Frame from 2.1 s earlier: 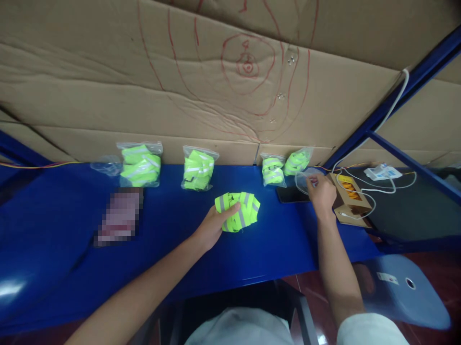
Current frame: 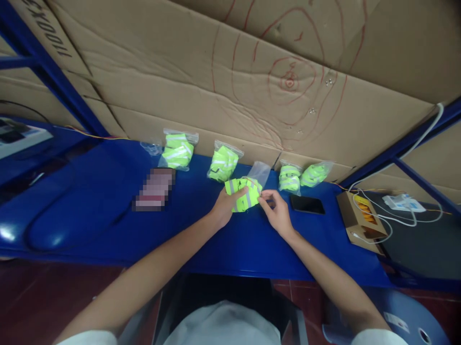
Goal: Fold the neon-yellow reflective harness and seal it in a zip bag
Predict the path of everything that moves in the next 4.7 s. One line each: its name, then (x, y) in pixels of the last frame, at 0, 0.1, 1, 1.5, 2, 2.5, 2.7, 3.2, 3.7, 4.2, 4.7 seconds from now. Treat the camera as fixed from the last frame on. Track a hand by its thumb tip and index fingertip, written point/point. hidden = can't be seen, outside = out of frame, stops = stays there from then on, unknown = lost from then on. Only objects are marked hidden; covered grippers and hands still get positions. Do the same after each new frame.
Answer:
neon-yellow reflective harness: (243, 194) (243, 193) (241, 190) (247, 195) (251, 194) (253, 195) (254, 197) (256, 196) (259, 196) (263, 197) (264, 194)
clear zip bag: (257, 176) (258, 174) (259, 184) (262, 186) (266, 186) (271, 192) (272, 191) (272, 189) (274, 189) (273, 192) (271, 188)
left hand: (250, 188)/(247, 182) (249, 187)/(246, 182) (248, 187)/(237, 180) (255, 197)/(246, 186) (255, 200)/(252, 188) (253, 202)/(255, 188) (255, 209)/(260, 185) (252, 206)/(258, 196) (256, 207)/(262, 201) (259, 211)/(266, 196) (259, 207)/(268, 195)
right hand: (261, 199)/(262, 196) (259, 198)/(259, 198) (249, 211)/(248, 212) (256, 205)/(258, 203) (258, 205)/(260, 204) (256, 206)/(259, 205) (260, 204)/(261, 204) (267, 200)/(264, 197) (269, 201)/(267, 200) (267, 200)/(267, 195) (272, 196)/(269, 193)

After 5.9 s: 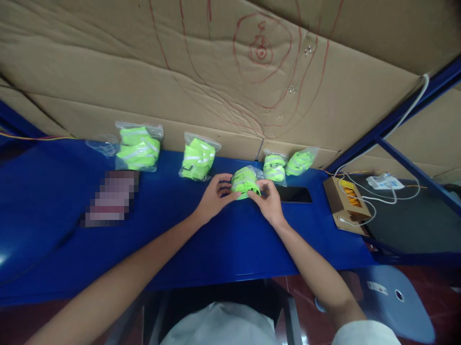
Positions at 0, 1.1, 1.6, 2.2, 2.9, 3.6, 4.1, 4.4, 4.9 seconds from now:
neon-yellow reflective harness: (245, 183) (246, 186) (245, 188) (239, 187) (232, 191) (231, 197) (229, 200) (234, 211) (235, 229)
clear zip bag: (247, 180) (246, 184) (245, 186) (239, 185) (231, 191) (232, 200) (237, 206) (240, 210) (235, 224)
left hand: (240, 196)/(232, 180) (239, 193)/(234, 189) (237, 193)/(240, 194) (237, 199)/(242, 198) (227, 211)/(239, 181) (221, 203)/(244, 194) (242, 214)/(253, 206) (237, 211)/(243, 200) (235, 203)/(240, 203)
right hand: (248, 193)/(255, 187) (240, 201)/(255, 178) (244, 200)/(248, 183) (246, 199)/(253, 181) (235, 208)/(241, 186) (247, 205)/(243, 193) (245, 207)/(247, 197) (240, 208)/(238, 197) (255, 200)/(254, 197)

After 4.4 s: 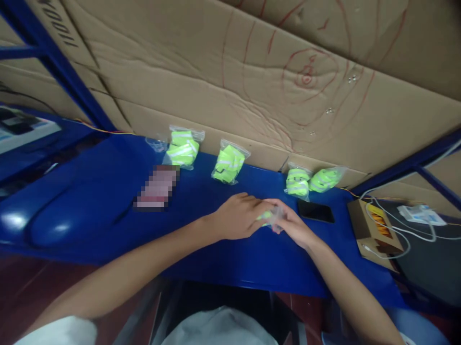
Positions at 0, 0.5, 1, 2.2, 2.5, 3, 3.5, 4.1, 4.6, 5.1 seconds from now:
neon-yellow reflective harness: (262, 217) (261, 234) (261, 235) (253, 246) (253, 244) (255, 247) (257, 250) (257, 253) (257, 259) (255, 262)
clear zip bag: (268, 217) (261, 229) (262, 231) (253, 240) (253, 239) (255, 241) (256, 244) (257, 248) (256, 254) (254, 257)
left hand: (266, 217)/(271, 207) (265, 209)/(266, 210) (254, 197)/(260, 200) (267, 221)/(263, 207) (266, 216)/(262, 207) (266, 218)/(265, 213) (269, 222)/(268, 216) (270, 225)/(270, 220) (271, 231)/(270, 219) (271, 235)/(271, 220)
right hand: (269, 215)/(266, 204) (282, 209)/(280, 206) (287, 209)/(289, 202) (274, 213)/(273, 219) (275, 215)/(274, 221) (274, 218)/(273, 221) (271, 218)/(273, 223) (270, 220)/(271, 223) (267, 223)/(268, 227) (266, 224)/(267, 227)

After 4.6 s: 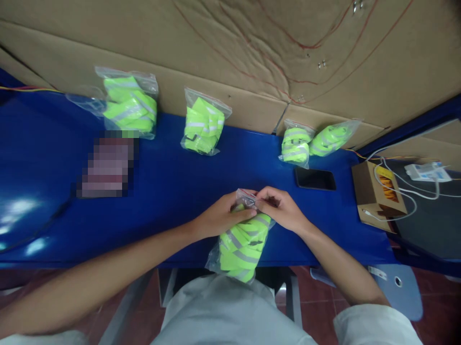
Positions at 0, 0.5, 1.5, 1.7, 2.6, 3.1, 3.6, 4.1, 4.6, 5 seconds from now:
neon-yellow reflective harness: (243, 244) (240, 248) (217, 247) (217, 248) (208, 252) (204, 257) (214, 244) (218, 245) stops
clear zip bag: (241, 239) (239, 242) (224, 243) (223, 244) (214, 249) (210, 254) (220, 240) (224, 241) stops
left hand: (258, 212)/(258, 196) (259, 216)/(260, 196) (252, 216)/(248, 225) (250, 215)/(248, 224) (250, 224)/(249, 234) (250, 220)/(242, 229) (250, 211)/(249, 207) (250, 204)/(249, 207) (249, 202)/(250, 209) (249, 202)/(252, 201)
right hand: (254, 202)/(256, 205) (253, 204)/(255, 206) (249, 206)/(252, 207) (252, 206)/(251, 207) (251, 217)/(248, 214) (249, 225)/(248, 215) (255, 209)/(252, 206) (252, 203)/(250, 203) (255, 203)/(251, 198) (262, 197)/(257, 198)

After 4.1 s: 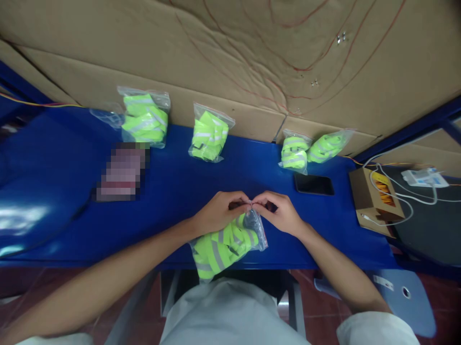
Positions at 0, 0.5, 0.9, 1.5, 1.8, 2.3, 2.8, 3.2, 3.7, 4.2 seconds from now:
neon-yellow reflective harness: (223, 246) (224, 248) (224, 248) (225, 247) (225, 248) (223, 245) (222, 244) (222, 241) (225, 233) (220, 196)
clear zip bag: (228, 242) (230, 243) (230, 243) (230, 243) (230, 243) (228, 241) (228, 240) (227, 238) (231, 227) (222, 188)
left hand: (252, 208)/(251, 211) (251, 206)/(252, 213) (251, 206)/(254, 205) (250, 205)/(251, 209) (250, 206)/(250, 212) (249, 205)/(248, 212) (250, 202)/(248, 209) (248, 196)/(247, 206) (243, 189)/(238, 199) (209, 148)/(215, 160)
right hand: (254, 207)/(252, 207) (257, 207)/(254, 202) (263, 201)/(259, 203) (252, 207)/(251, 205) (253, 205)/(254, 205) (252, 206)/(254, 209) (261, 201)/(254, 185) (253, 208)/(252, 204) (259, 207)/(265, 211) (244, 191)/(243, 182)

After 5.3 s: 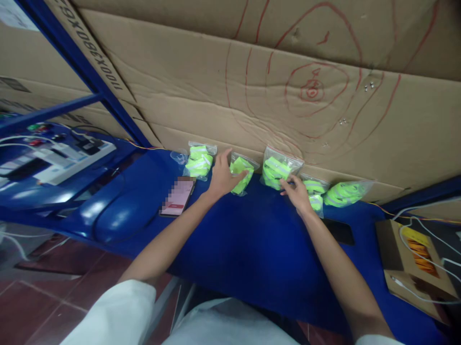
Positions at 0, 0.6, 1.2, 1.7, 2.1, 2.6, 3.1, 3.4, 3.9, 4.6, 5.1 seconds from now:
zip bag with neon-yellow harness inside: (242, 173) (257, 200) (266, 203) (261, 205) (263, 208) (265, 205) (261, 206) (261, 206) (257, 213) (258, 214) (261, 219)
left hand: (247, 172)/(234, 152) (252, 224)/(247, 191) (267, 234)/(264, 229) (253, 232)/(256, 235) (190, 213)/(184, 199) (258, 237)/(258, 233) (263, 232)/(259, 237) (261, 229)/(258, 234) (256, 245)/(260, 243) (255, 226)/(258, 204) (255, 226)/(265, 219)
right hand: (280, 180)/(283, 178) (285, 210)/(281, 203) (271, 222)/(273, 228) (261, 232)/(264, 234) (260, 234)/(262, 236) (263, 231)/(264, 232) (263, 228)/(266, 231) (266, 228)/(269, 237) (275, 222)/(281, 230) (268, 225)/(271, 219) (258, 234)/(262, 228)

